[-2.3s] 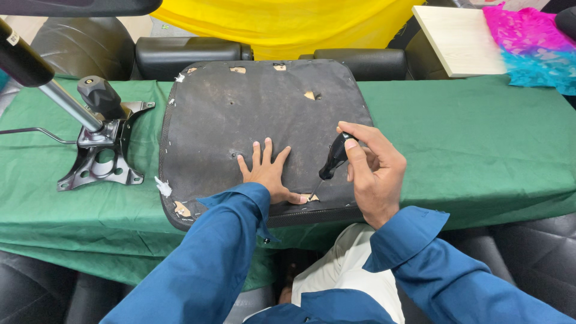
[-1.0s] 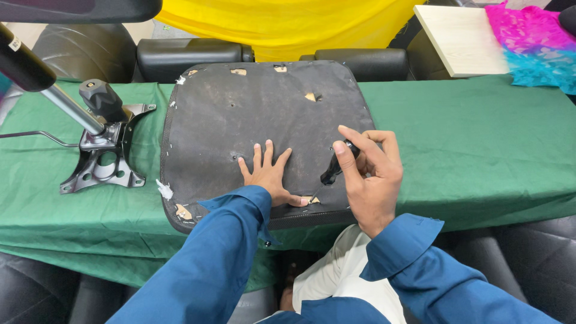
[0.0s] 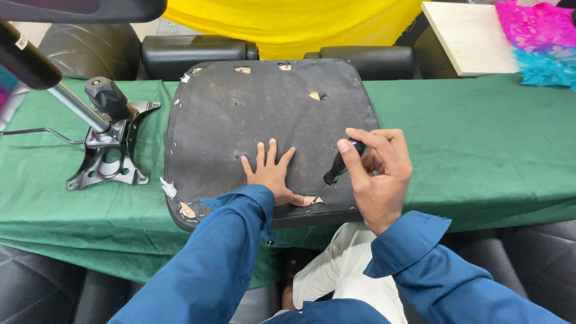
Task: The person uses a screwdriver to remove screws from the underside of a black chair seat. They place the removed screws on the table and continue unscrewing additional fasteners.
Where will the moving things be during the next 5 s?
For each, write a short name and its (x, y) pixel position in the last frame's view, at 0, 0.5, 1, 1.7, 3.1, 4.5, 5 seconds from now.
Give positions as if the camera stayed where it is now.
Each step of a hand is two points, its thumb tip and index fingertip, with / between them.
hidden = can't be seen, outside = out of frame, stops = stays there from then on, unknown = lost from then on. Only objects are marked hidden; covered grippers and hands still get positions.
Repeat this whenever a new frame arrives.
right hand: (343, 146)/(350, 133) (347, 145)/(352, 131) (349, 140)/(354, 125) (357, 145)/(353, 129) (362, 145)/(353, 131) (344, 145)/(347, 126) (345, 142)/(350, 124)

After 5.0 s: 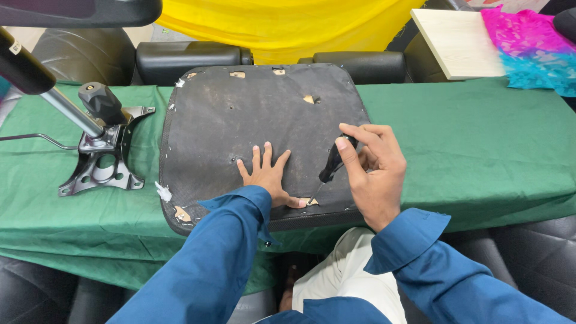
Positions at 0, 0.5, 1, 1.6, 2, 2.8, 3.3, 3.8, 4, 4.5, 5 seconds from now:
right hand: (340, 144)/(343, 126) (342, 144)/(347, 126) (343, 144)/(346, 127) (350, 146)/(355, 125) (343, 144)/(348, 127) (351, 143)/(346, 129) (359, 141)/(349, 128) (347, 142)/(349, 126) (343, 145)/(345, 131) stops

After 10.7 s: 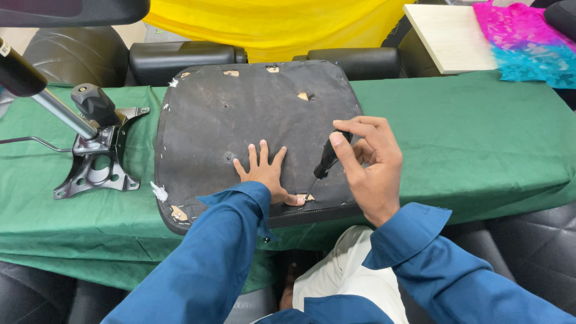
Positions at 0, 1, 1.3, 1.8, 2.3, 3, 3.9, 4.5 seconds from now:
black-handled screwdriver: (326, 163) (327, 161) (326, 161) (327, 161) (328, 160) (325, 159) (407, 136) (416, 150)
right hand: (337, 140)/(338, 125) (338, 140)/(342, 121) (335, 138)/(338, 124) (335, 135)/(336, 123) (343, 138)/(340, 121) (332, 136)/(334, 119) (441, 149)/(435, 148) (427, 169)/(426, 175)

